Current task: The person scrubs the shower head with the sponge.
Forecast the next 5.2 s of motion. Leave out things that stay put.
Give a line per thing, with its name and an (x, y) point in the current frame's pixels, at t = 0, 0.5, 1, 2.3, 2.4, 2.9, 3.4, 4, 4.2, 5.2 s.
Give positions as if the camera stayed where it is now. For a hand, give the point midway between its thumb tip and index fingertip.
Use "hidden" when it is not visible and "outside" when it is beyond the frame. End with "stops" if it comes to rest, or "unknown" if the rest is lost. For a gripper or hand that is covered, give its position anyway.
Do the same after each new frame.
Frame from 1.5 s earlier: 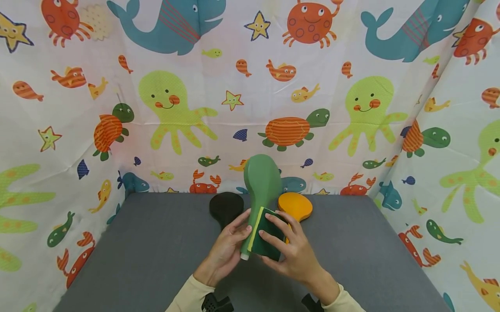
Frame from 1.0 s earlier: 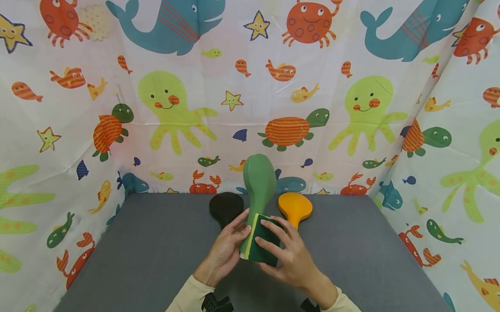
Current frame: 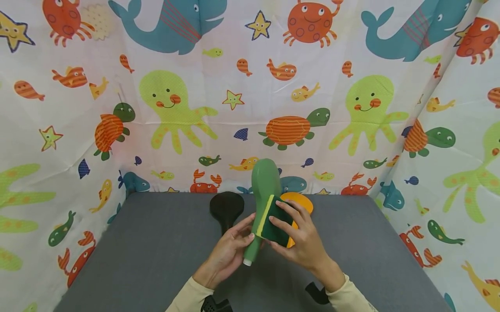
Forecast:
yellow and green sponge: (274, 220) (271, 230) (265, 242) (267, 233) (266, 234) (265, 237) (268, 231) (267, 232) (266, 235) (273, 230)
right hand: (270, 228) (265, 240) (260, 253) (262, 242) (261, 243) (260, 245) (262, 239) (260, 241) (260, 245) (266, 240)

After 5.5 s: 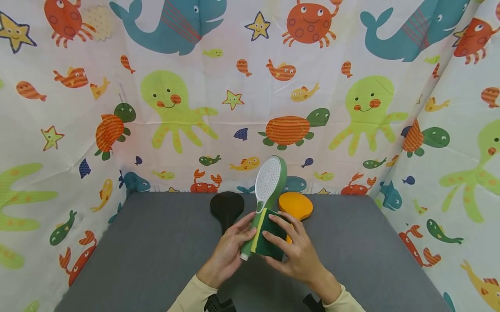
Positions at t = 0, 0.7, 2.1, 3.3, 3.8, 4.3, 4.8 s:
green shower head: (263, 201) (265, 206) (265, 215) (261, 211) (262, 208) (261, 206) (260, 204)
yellow and green sponge: (270, 234) (278, 225) (302, 207) (302, 205) (301, 203) (297, 204) (291, 207)
left hand: (259, 219) (260, 224) (255, 232) (252, 230) (253, 225) stops
right hand: (264, 243) (273, 232) (300, 214) (301, 212) (301, 210) (294, 211) (287, 214)

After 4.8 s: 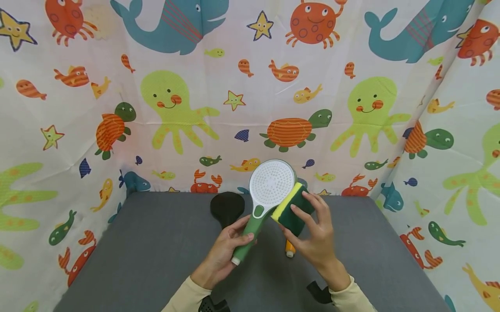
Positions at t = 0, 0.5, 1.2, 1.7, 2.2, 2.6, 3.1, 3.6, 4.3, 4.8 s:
green shower head: (262, 205) (261, 205) (260, 206) (265, 211) (264, 211) (263, 212) (262, 213) (262, 217) (264, 215) (267, 218)
yellow and green sponge: (293, 209) (284, 217) (283, 218) (297, 205) (290, 211) (286, 213) (291, 209) (293, 206) (286, 212) (293, 205)
left hand: (256, 224) (257, 222) (255, 223) (256, 229) (257, 228) (254, 229) (252, 231) (253, 232) (256, 231) (257, 235)
right hand: (289, 216) (278, 223) (276, 224) (290, 212) (282, 216) (279, 219) (284, 215) (284, 212) (279, 218) (287, 210)

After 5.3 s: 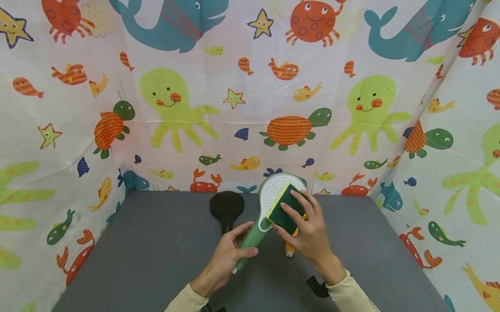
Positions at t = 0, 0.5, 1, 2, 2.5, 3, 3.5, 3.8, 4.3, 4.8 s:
green shower head: (264, 217) (268, 219) (270, 219) (270, 221) (272, 224) (268, 227) (264, 229) (263, 205) (261, 211) (264, 213)
yellow and green sponge: (287, 209) (291, 204) (293, 202) (290, 202) (292, 201) (281, 203) (276, 209) (274, 215) (283, 211) (290, 209)
right hand: (281, 214) (285, 210) (286, 207) (284, 208) (286, 206) (275, 210) (271, 216) (268, 221) (277, 218) (283, 216)

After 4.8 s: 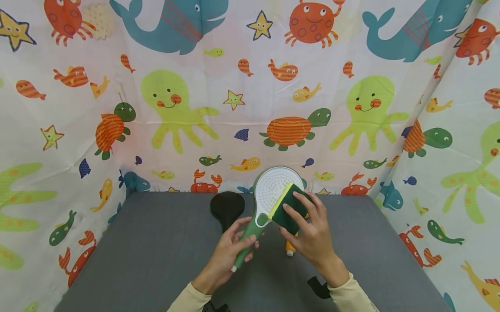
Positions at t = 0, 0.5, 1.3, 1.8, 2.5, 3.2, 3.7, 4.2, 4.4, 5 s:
green shower head: (264, 212) (262, 207) (259, 203) (259, 202) stops
yellow and green sponge: (290, 208) (285, 207) (273, 217) (271, 221) (265, 231) (261, 236) (263, 230) (259, 237) stops
left hand: (257, 225) (253, 218) (250, 216) (251, 215) (249, 211) (248, 212) (251, 214) (249, 210) stops
right hand: (283, 216) (279, 215) (266, 225) (265, 229) (258, 239) (255, 246) (256, 240) (254, 248) stops

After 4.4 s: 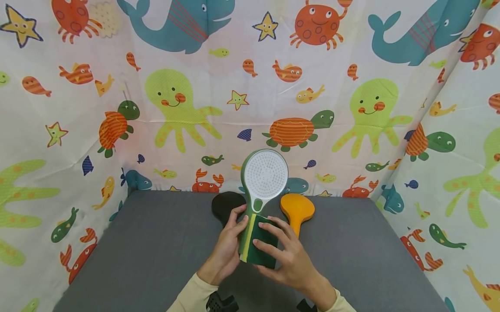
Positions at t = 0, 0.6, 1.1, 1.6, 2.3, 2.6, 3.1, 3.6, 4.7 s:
yellow and green sponge: (260, 241) (262, 241) (268, 230) (271, 227) (267, 235) (265, 240) (264, 242) (263, 242) (271, 226)
left hand: (250, 209) (252, 209) (256, 213) (258, 215) (257, 213) (254, 211) (256, 214) stops
right hand: (255, 252) (257, 251) (264, 240) (266, 237) (263, 245) (261, 250) (260, 254) (260, 252) (265, 235)

